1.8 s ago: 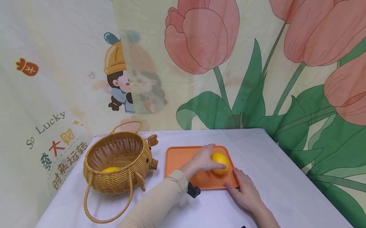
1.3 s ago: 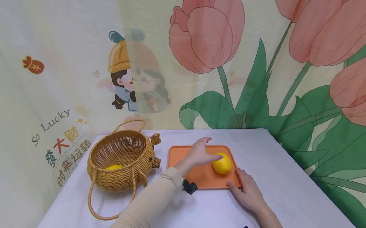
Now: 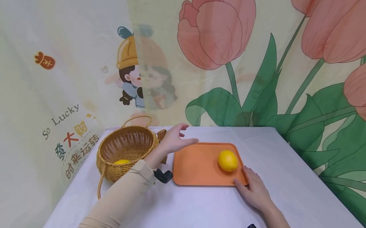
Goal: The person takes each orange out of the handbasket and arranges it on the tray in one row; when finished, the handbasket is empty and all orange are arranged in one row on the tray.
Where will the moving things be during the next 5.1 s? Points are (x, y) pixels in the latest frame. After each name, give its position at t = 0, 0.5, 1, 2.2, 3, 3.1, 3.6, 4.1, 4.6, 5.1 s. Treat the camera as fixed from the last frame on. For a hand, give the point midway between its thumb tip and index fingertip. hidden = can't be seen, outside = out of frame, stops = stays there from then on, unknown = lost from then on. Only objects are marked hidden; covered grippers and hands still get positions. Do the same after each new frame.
yellow orange: (122, 163) (122, 163) (122, 163) (122, 163) (122, 163) (122, 163) (129, 157) (133, 150) (134, 147) (135, 147)
left hand: (192, 133) (173, 129) (160, 125) (137, 133) (126, 158) (125, 159) (128, 161) (138, 147) stops

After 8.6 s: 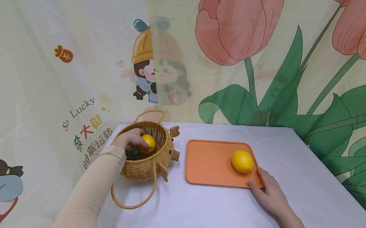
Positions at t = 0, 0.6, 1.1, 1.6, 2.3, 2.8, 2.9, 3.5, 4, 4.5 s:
yellow orange: (147, 144) (147, 144) (149, 141) (146, 138) (145, 130) (154, 125) (154, 125) (167, 123) (176, 124) (183, 125)
left hand: (148, 144) (148, 144) (150, 141) (147, 137) (146, 130) (156, 125) (157, 124) (168, 122) (177, 121) (183, 123)

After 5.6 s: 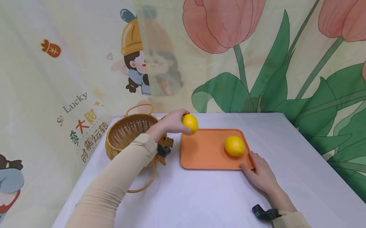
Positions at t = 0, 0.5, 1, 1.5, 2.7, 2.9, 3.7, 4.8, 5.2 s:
yellow orange: (189, 124) (191, 130) (193, 133) (196, 136) (201, 141) (201, 141) (203, 143) (214, 146) (215, 145)
left hand: (190, 123) (192, 128) (194, 131) (196, 135) (202, 139) (202, 139) (204, 142) (215, 144) (216, 144)

